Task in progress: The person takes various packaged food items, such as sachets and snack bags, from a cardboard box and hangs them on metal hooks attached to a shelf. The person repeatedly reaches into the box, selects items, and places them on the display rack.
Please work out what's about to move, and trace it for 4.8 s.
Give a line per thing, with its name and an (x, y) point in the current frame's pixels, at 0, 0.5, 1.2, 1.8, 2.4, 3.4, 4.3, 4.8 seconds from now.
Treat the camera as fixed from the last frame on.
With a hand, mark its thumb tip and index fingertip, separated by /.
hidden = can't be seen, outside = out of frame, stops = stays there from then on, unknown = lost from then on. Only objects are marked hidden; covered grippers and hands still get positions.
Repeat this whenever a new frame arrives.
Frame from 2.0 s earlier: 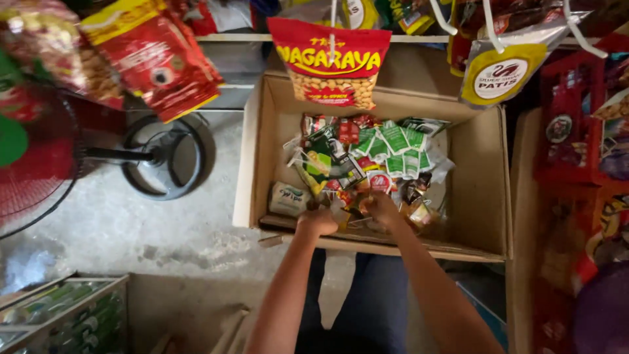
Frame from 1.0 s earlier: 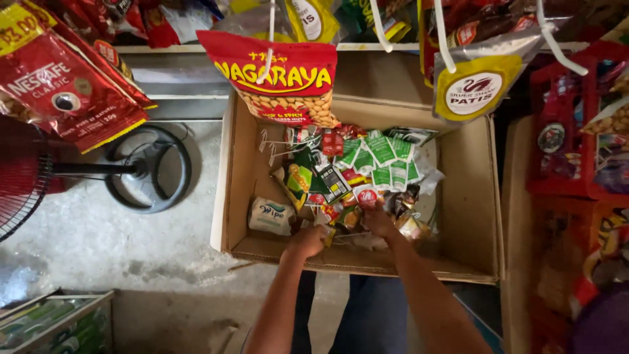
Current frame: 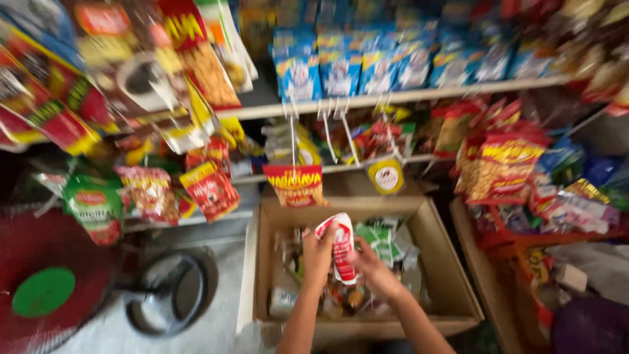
red and white sauce pouch: (340, 246) (352, 216) (352, 209) (352, 205) (341, 158) (329, 138) stops
green and white vinegar pouch: (358, 223) (358, 223) (358, 223) (358, 223) (358, 223) (358, 223) (355, 234) (332, 270)
left hand: (337, 225)/(341, 222) (349, 207)/(347, 188) (355, 200)/(355, 182) (354, 198)/(353, 180) (350, 200)/(344, 177) (351, 296)/(352, 288) (342, 292)/(342, 287) (330, 266)/(337, 267)
right hand: (360, 243)/(343, 232) (367, 219)/(364, 193) (371, 212)/(369, 188) (369, 208)/(366, 187) (358, 173)/(359, 153) (363, 295)/(359, 291) (359, 271)/(351, 256) (356, 323)/(344, 307)

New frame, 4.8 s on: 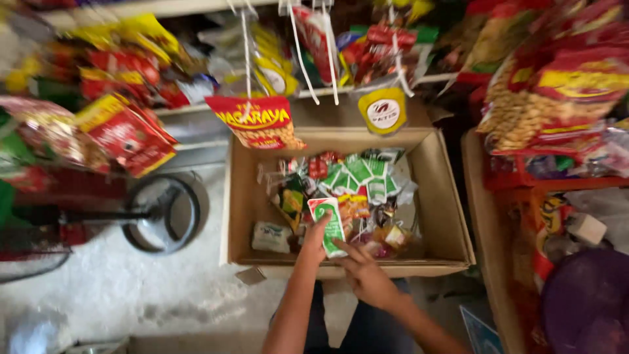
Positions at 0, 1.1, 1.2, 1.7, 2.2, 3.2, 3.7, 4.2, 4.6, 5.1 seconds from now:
green and white vinegar pouch: (327, 224) (353, 167) (355, 166) (349, 160) (336, 70) (322, 47) stops
green and white vinegar pouch: hidden hidden hidden hidden hidden (368, 189) (368, 189) (332, 215) (360, 170) (345, 145)
left hand: (328, 209)/(337, 207) (362, 192)/(328, 139) (365, 187)/(331, 135) (362, 180)/(325, 129) (367, 183)/(353, 138) (359, 231)/(360, 221) (354, 241)/(353, 235) (330, 211)/(346, 205) (352, 183)/(362, 175) (346, 175)/(344, 146)
right hand: (353, 273)/(340, 257) (373, 177)/(383, 178) (374, 177)/(381, 174) (373, 161)/(378, 162) (354, 79)/(363, 69) (364, 231)/(365, 210) (369, 218)/(367, 206) (348, 257)/(340, 249) (359, 205)/(366, 183) (358, 180)/(365, 155)

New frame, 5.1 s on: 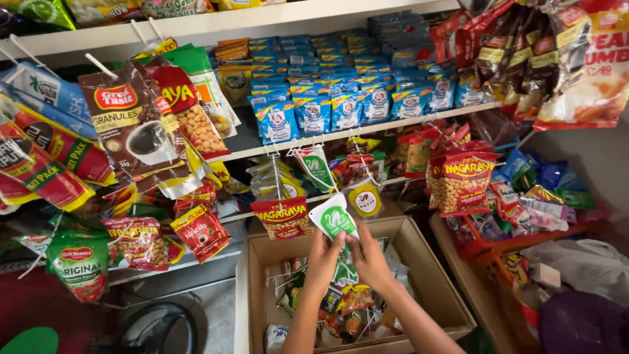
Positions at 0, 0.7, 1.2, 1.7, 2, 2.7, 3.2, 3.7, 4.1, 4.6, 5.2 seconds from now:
green and white vinegar pouch: (335, 222) (357, 217) (339, 221) (339, 240) (338, 228) (333, 217) (322, 188) (323, 171) stops
green and white vinegar pouch: hidden hidden hidden hidden hidden hidden hidden hidden hidden (339, 266) (349, 279)
left hand: (341, 232)/(336, 217) (352, 233)/(343, 213) (354, 241)/(344, 211) (330, 226)/(342, 225) (327, 216)/(337, 210) (324, 206)/(331, 200) (316, 193)/(318, 189) (348, 302)/(349, 295) (338, 292)/(338, 291) (329, 296)/(336, 296) (346, 269)/(352, 266)
right hand: (349, 238)/(350, 220) (356, 242)/(361, 224) (351, 243)/(348, 213) (344, 214)/(344, 218) (339, 199)/(341, 204) (337, 187)/(341, 179) (334, 220)/(335, 187) (362, 301)/(356, 288) (353, 296)/(345, 281) (344, 287)/(335, 269) (360, 281)/(354, 274)

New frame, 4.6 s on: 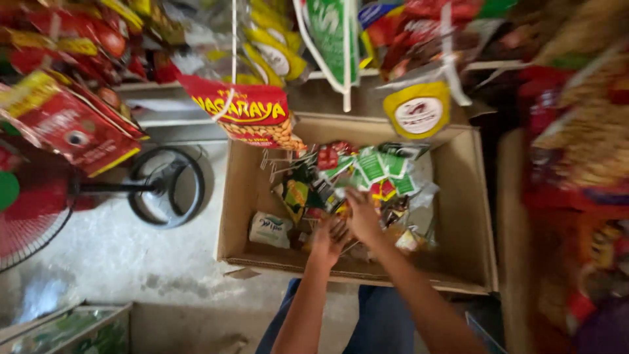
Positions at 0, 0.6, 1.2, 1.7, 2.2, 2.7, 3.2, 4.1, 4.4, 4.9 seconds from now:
green and white vinegar pouch: (352, 187) (346, 248) (342, 250) (334, 222) (335, 213) (338, 191) (314, 135) (293, 128) (331, 138) (330, 142)
left hand: (330, 215)/(339, 216) (345, 237)/(359, 226) (328, 272)/(318, 224) (324, 243)/(314, 192) (322, 235)/(310, 181) (328, 204)/(314, 155) (339, 175)/(314, 127) (299, 170)/(274, 95) (306, 177)/(290, 120) (367, 251)/(369, 232)
right hand: (350, 214)/(345, 190) (361, 263)/(356, 243) (363, 279)/(382, 224) (360, 246)/(367, 186) (356, 238)/(363, 174) (355, 212)/(364, 152) (319, 194)/(334, 101) (271, 151)/(253, 130) (288, 188)/(282, 121) (370, 274)/(362, 255)

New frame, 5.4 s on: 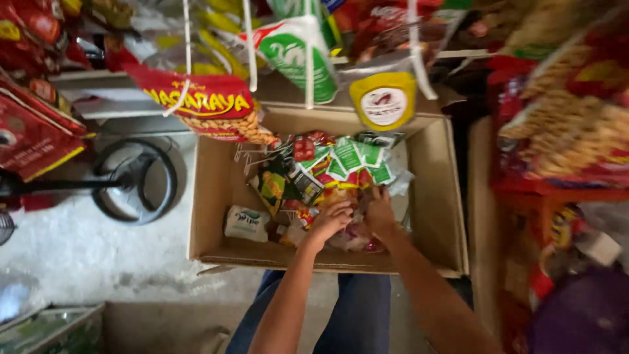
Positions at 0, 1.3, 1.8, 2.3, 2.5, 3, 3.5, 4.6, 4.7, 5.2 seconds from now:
green and white vinegar pouch: hidden (296, 265) (290, 238) (311, 188) (315, 186) (296, 41) (279, 59) stops
left hand: (348, 217)/(351, 204) (321, 210)/(324, 195) (314, 161)/(306, 144) (335, 100)/(330, 89) (330, 99)/(323, 95) (330, 103)/(282, 40) (335, 177)/(340, 158) (298, 277)/(296, 276) (316, 280)/(297, 269) (331, 224)/(332, 221)
right hand: (363, 212)/(359, 192) (315, 231)/(322, 199) (345, 177)/(371, 142) (357, 141)/(376, 108) (353, 144)/(373, 112) (347, 25)/(357, 13) (349, 162)/(346, 154) (337, 281)/(335, 267) (331, 279)/(338, 266) (338, 226)/(337, 211)

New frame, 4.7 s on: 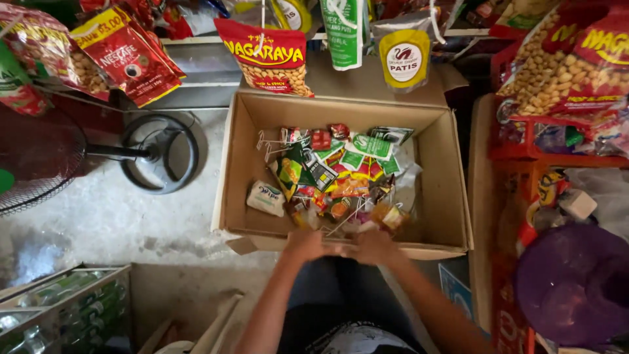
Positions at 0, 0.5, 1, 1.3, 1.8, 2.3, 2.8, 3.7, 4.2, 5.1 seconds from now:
green and white vinegar pouch: (352, 160) (352, 160) (357, 149) (338, 167) (355, 185) (348, 150) (331, 123) outside (311, 20) (311, 20)
left hand: (334, 250)/(316, 241) (347, 203)/(347, 202) (347, 197)/(347, 193) (321, 164)/(345, 173) (340, 163)/(365, 167) (339, 157)/(307, 89) (335, 134)/(331, 78) (341, 119)/(337, 80) (333, 189)/(336, 178) (331, 188)/(332, 186)
right hand: (348, 249)/(354, 239) (353, 205)/(352, 191) (356, 175)/(356, 158) (365, 211)/(350, 186) (381, 194)/(372, 181) (362, 150)/(389, 93) (358, 135)/(379, 69) (355, 43)/outside (337, 194)/(336, 178) (334, 191)/(333, 174)

